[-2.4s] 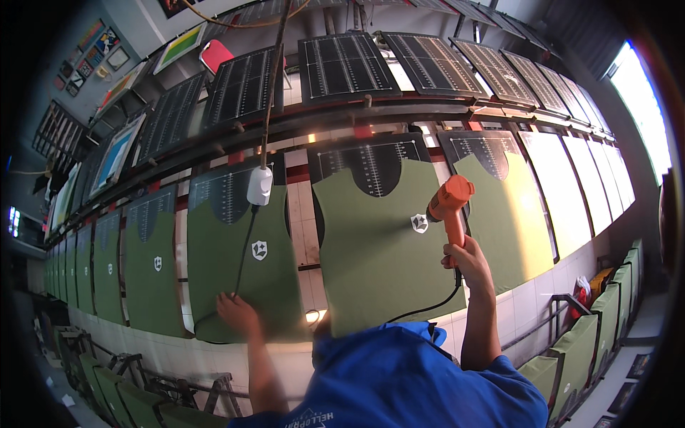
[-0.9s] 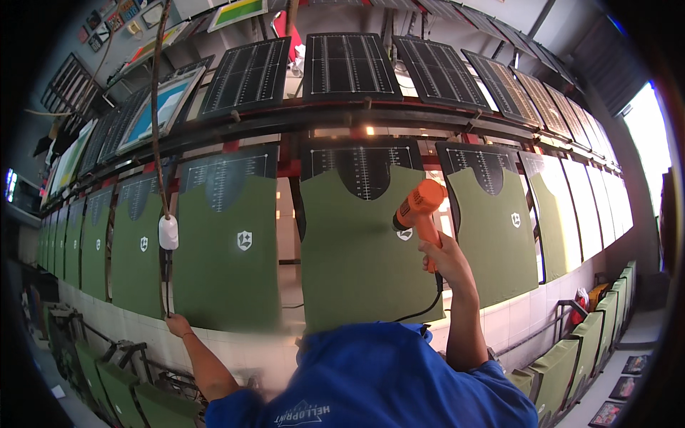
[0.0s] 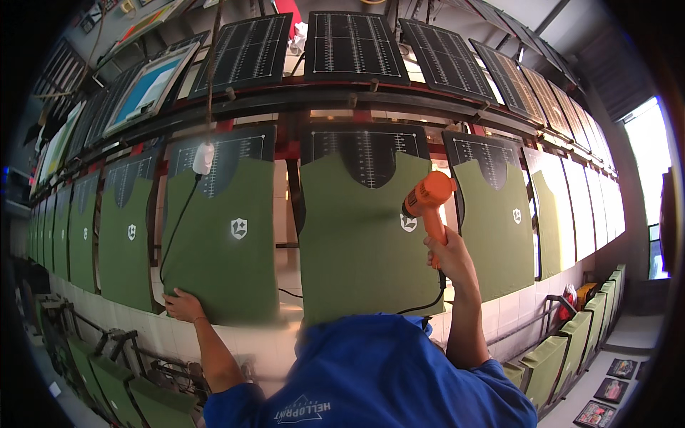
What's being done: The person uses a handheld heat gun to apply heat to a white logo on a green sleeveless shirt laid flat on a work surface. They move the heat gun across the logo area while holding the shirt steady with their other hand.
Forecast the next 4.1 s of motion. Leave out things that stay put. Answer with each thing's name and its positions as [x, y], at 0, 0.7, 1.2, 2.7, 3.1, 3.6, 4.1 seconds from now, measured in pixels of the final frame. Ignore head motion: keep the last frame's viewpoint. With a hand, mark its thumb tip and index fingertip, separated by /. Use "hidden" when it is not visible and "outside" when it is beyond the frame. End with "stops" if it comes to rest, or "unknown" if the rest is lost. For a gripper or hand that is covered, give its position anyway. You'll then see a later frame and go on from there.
left hand: [174, 289]/[162, 294] [173, 291]/[164, 297] [171, 291]/[162, 297] [349, 411]/[393, 375] [356, 399]/[402, 362] [362, 403]/[411, 367] [363, 388]/[404, 346]
right hand: [427, 240]/[428, 238] [429, 245]/[430, 243] [431, 253]/[432, 249] [435, 247]/[435, 242] [433, 244]/[434, 240] [433, 239]/[435, 236] [437, 240]/[439, 238]

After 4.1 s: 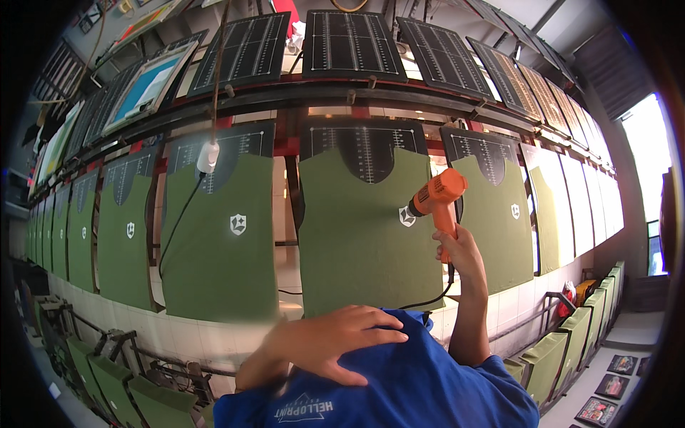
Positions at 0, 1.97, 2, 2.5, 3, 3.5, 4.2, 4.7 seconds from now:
orange heat gun: [440, 196] [440, 192] [442, 193] [290, 238] [239, 239] [227, 207] stops
power cord with white plug socket: [208, 157] [119, 261] [109, 268] [36, 266] [68, 260] [96, 234] stops
left hand: [365, 382]/[406, 338] [139, 321]/[141, 327] [135, 326]/[137, 333] [68, 315]/[71, 319] [86, 290]/[90, 295] [111, 277]/[109, 281] stops
right hand: [437, 234]/[438, 232] [436, 228]/[435, 222] [437, 228]/[436, 222] [307, 282]/[306, 274] [237, 296]/[249, 280] [221, 254]/[231, 254] [222, 248]/[230, 250] [221, 251]/[227, 256]

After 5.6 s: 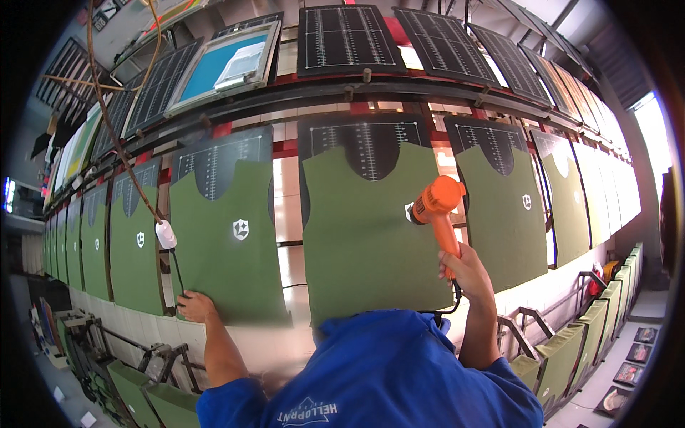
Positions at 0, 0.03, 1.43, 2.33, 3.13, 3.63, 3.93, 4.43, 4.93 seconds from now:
orange heat gun: [438, 203] [438, 205] [449, 198] [442, 190] [434, 186] [436, 195] [439, 200] [437, 206] [441, 213]
power cord with white plug socket: [165, 234] [165, 234] [168, 234] [171, 236] [174, 235] [176, 231] stops
right hand: [442, 253]/[442, 255] [442, 253]/[443, 255] [451, 244]/[450, 248] [446, 235]/[445, 238] [434, 233]/[433, 236] [432, 243]/[433, 246] [437, 244]/[435, 249] [435, 254]/[434, 257] [440, 260]/[439, 263]

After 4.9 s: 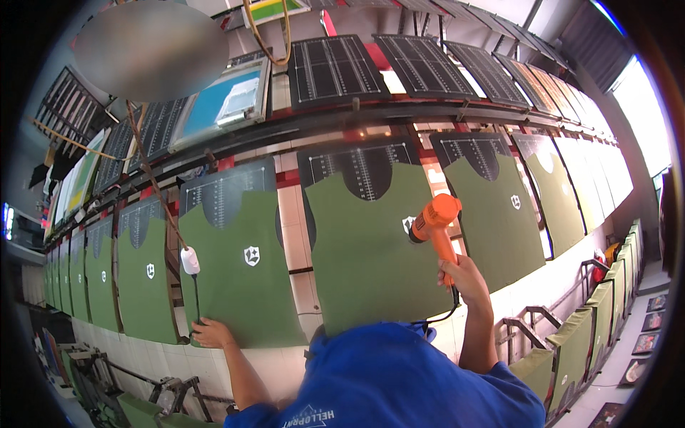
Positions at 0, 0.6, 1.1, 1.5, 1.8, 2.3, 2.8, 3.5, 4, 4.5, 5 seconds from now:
orange heat gun: [436, 220] [421, 198] [423, 218] [251, 265] [239, 251] [239, 239] [238, 238] [235, 236] [237, 243] [240, 248] [247, 251]
power cord with white plug socket: [189, 260] [197, 251] [147, 295] [67, 309] [81, 291] [98, 291] [118, 271] [122, 273] stops
left hand: [201, 319]/[191, 323] [196, 321]/[193, 320] [155, 356]/[158, 361] [96, 347]/[98, 350] [98, 328]/[99, 331] [118, 323]/[120, 326] [132, 318]/[129, 321] stops
right hand: [440, 263]/[439, 266] [428, 234]/[428, 236] [423, 263]/[423, 255] [267, 313]/[271, 304] [247, 299]/[257, 292] [239, 283]/[248, 281] [237, 283]/[247, 281] [237, 280]/[245, 279] [238, 288]/[246, 287] [242, 295]/[250, 293] [248, 299]/[257, 296]

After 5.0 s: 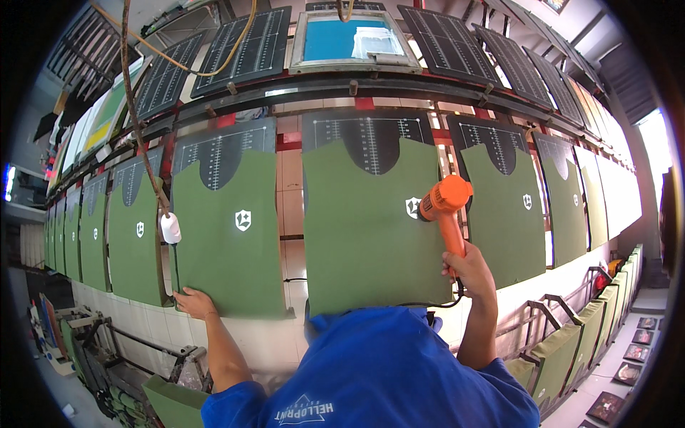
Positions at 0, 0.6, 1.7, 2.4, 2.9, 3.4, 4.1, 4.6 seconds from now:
orange heat gun: [445, 202] [441, 194] [446, 185] [447, 189] [451, 196] [450, 201] [439, 204] [435, 183]
right hand: [445, 253]/[446, 251] [441, 244]/[444, 243] [443, 233]/[444, 233] [447, 238]/[447, 238] [450, 243]/[452, 245] [448, 250]/[450, 250] [444, 254]/[443, 251] [436, 231]/[435, 230]

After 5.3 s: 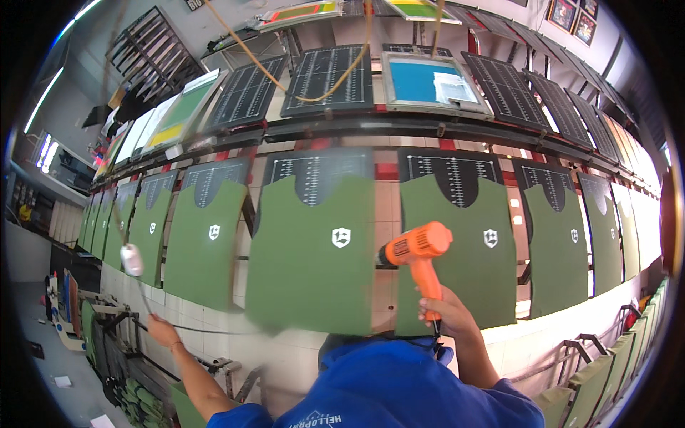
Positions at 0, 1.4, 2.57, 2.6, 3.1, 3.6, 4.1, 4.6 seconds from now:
orange heat gun: [418, 248] [343, 214] [347, 212] [348, 212] [349, 211] [352, 215] [349, 219] [351, 221]
power cord with white plug socket: [132, 260] [149, 212] [186, 186] stops
left hand: [153, 314]/[153, 316] [162, 273]/[161, 274] [173, 295]/[171, 297] [177, 300]/[175, 303] [285, 321]/[286, 318] [272, 307]/[274, 310] stops
right hand: [422, 302]/[418, 289] [337, 259]/[343, 256] [338, 257]/[344, 256] [338, 257]/[345, 256] [339, 255]/[346, 257] [343, 259]/[350, 260] [343, 265]/[349, 262] [342, 267]/[349, 264]

